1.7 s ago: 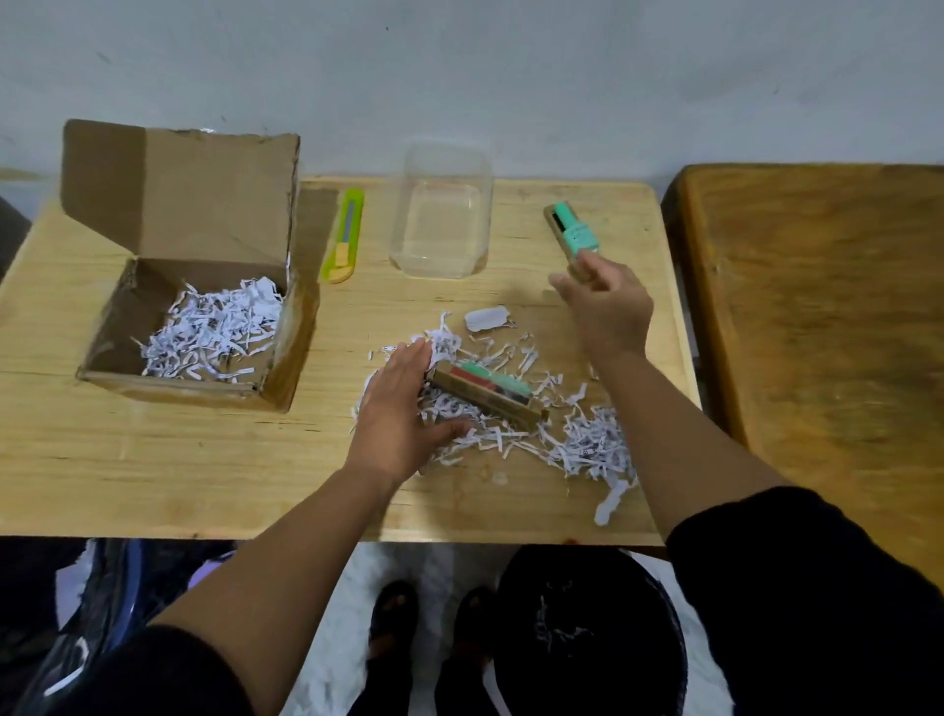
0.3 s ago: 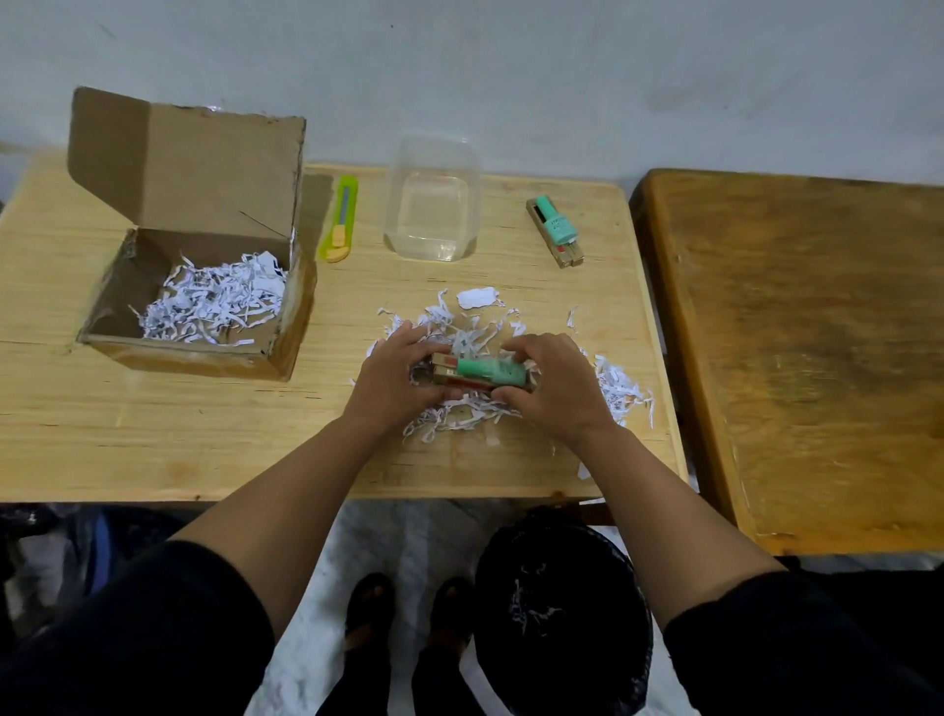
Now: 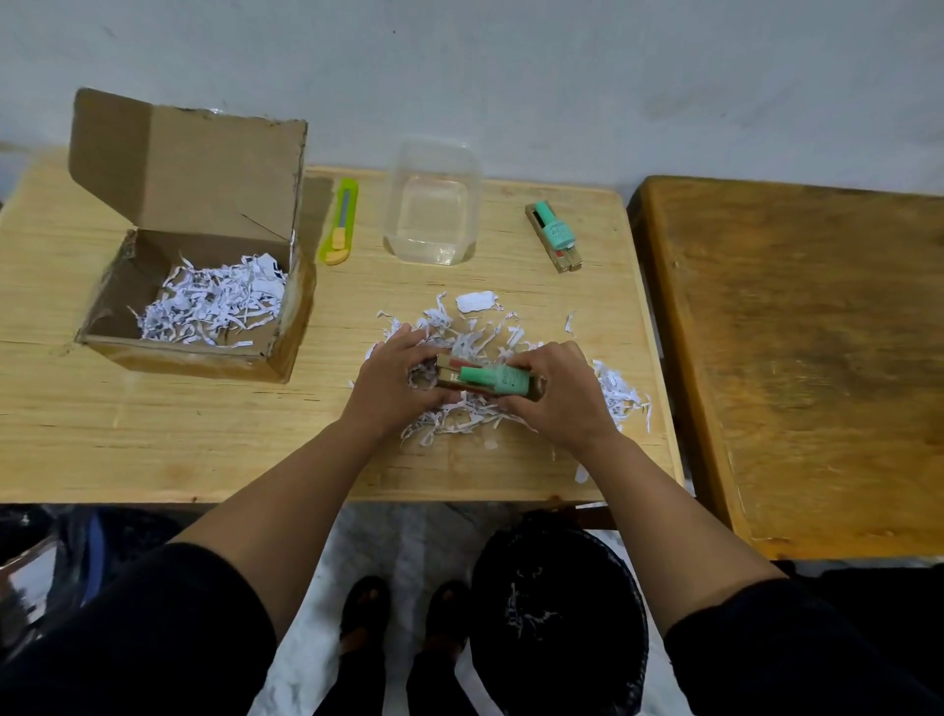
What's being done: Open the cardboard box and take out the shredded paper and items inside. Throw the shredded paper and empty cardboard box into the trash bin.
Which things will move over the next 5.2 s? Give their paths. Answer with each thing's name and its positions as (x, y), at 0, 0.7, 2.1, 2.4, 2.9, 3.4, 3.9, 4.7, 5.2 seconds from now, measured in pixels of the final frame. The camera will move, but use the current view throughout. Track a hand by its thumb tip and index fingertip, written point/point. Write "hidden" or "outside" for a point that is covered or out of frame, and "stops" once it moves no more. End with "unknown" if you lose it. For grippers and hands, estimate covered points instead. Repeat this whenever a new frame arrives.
green stapler in brown cardboard packaging: (488, 379) (539, 244) (524, 243) stops
bunch of white shredded paper: (479, 393) (479, 393) (496, 375) (491, 379) (481, 377) (472, 378) (501, 366) (632, 568) (538, 611)
left hand: (458, 397)/(443, 347) (468, 383)/(439, 326) (443, 341)/(439, 322) (440, 391)/(421, 325) (450, 427)/(447, 309) (459, 385)/(461, 335) (488, 375)/(493, 330) (671, 622)/(682, 592) (624, 633)/(627, 588)
right hand: (497, 398)/(507, 360) (533, 259)/(562, 242) (573, 344)/(597, 325) (543, 414)/(617, 350) (488, 416)/(542, 318) (432, 406)/(479, 329) (469, 384)/(497, 332) (651, 641)/(692, 605) (625, 675)/(659, 639)

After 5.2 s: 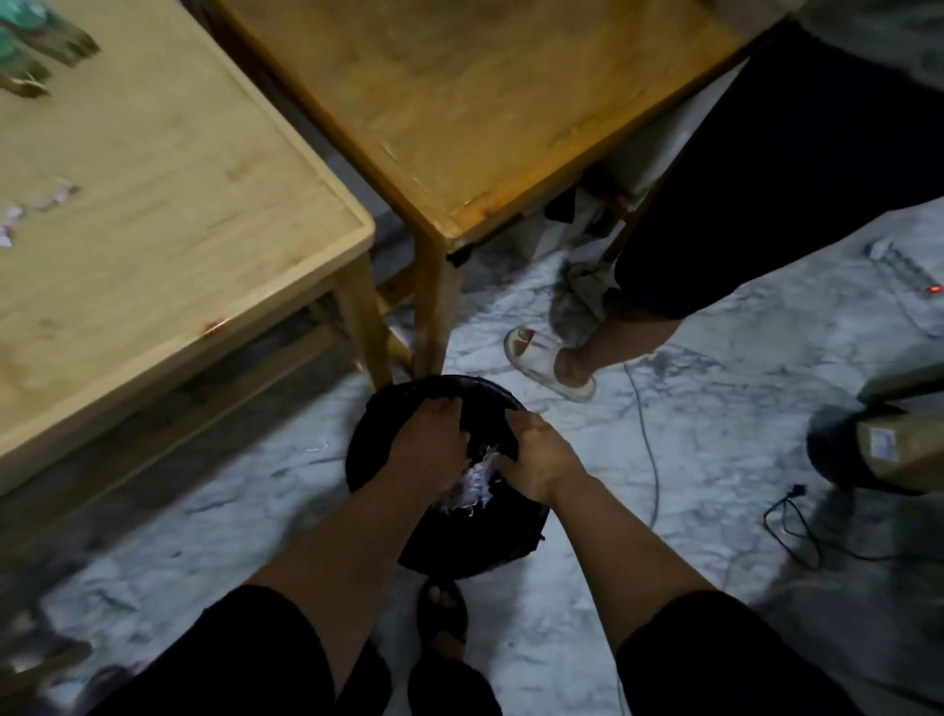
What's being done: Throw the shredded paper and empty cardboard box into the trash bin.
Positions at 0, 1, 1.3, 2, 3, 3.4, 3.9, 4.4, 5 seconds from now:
small white paper scrap: outside outside outside outside (56, 264) (133, 306) (205, 300) (449, 389) hidden
left hand: (468, 423)/(453, 385) (21, 140)/outside outside outside outside outside (6, 326)/outside (8, 327)/outside outside
right hand: (491, 456)/(508, 405) (154, 130)/(202, 25) (45, 265)/(103, 175) outside (67, 340)/outside (142, 315)/(116, 309) (212, 309)/(196, 306) (438, 384)/(439, 367) (308, 377)/(326, 314)

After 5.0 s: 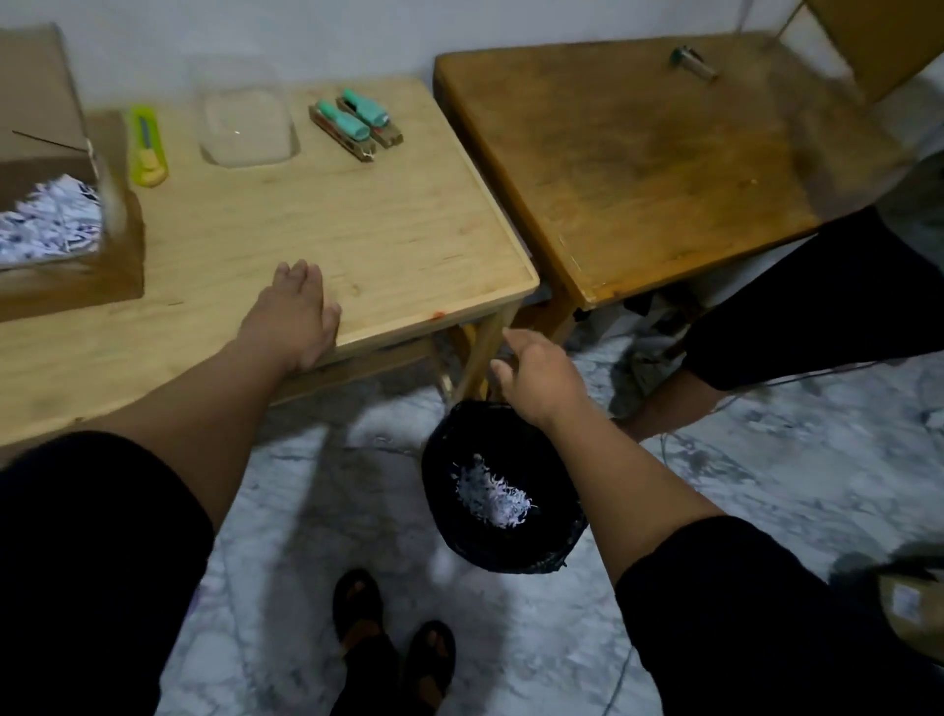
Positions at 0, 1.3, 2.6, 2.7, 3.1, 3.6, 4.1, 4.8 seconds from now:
open cardboard box with paper shreds: (53, 185) outside (400, 92) (471, 157) (582, 395) (540, 480) (514, 491) (514, 491)
left hand: (336, 300)/(311, 263) outside (341, 206)/(284, 76) (408, 260)/(364, 134) (522, 460)/(510, 366) (515, 505)/(508, 437) (535, 455)/(534, 417) (434, 107)/(400, 48)
right hand: (494, 358)/(506, 326) (15, 269)/(114, 188) (382, 226)/(527, 156) (444, 286)/(585, 228) (548, 482)/(651, 462) (535, 539)/(587, 510) (587, 505)/(607, 484) (546, 135)/(572, 105)

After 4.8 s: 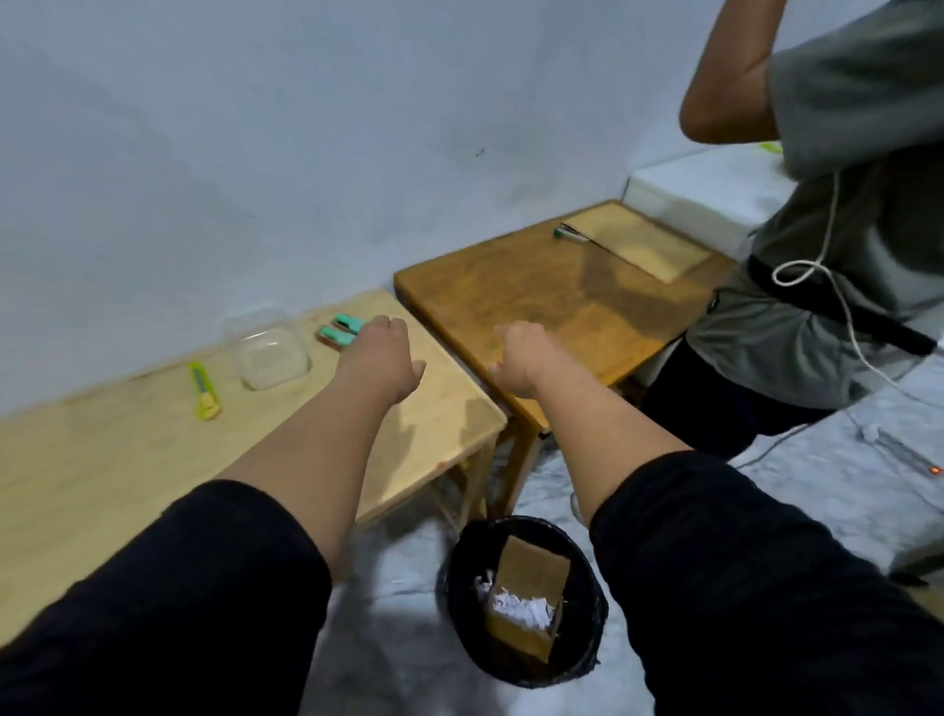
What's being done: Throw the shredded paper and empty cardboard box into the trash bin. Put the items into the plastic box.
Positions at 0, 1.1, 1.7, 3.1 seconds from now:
green stapler in brown cardboard packaging: (350, 323) (350, 323) (353, 327) (272, 338)
green stapler in brown cardboard packaging: (335, 338) (335, 338) (346, 338) (257, 351)
left hand: (423, 357)/(395, 326) (284, 364)/(219, 344) stops
right hand: (489, 360)/(499, 334) (336, 345)/(349, 310) (340, 342)/(355, 309) (252, 344)/(261, 314)

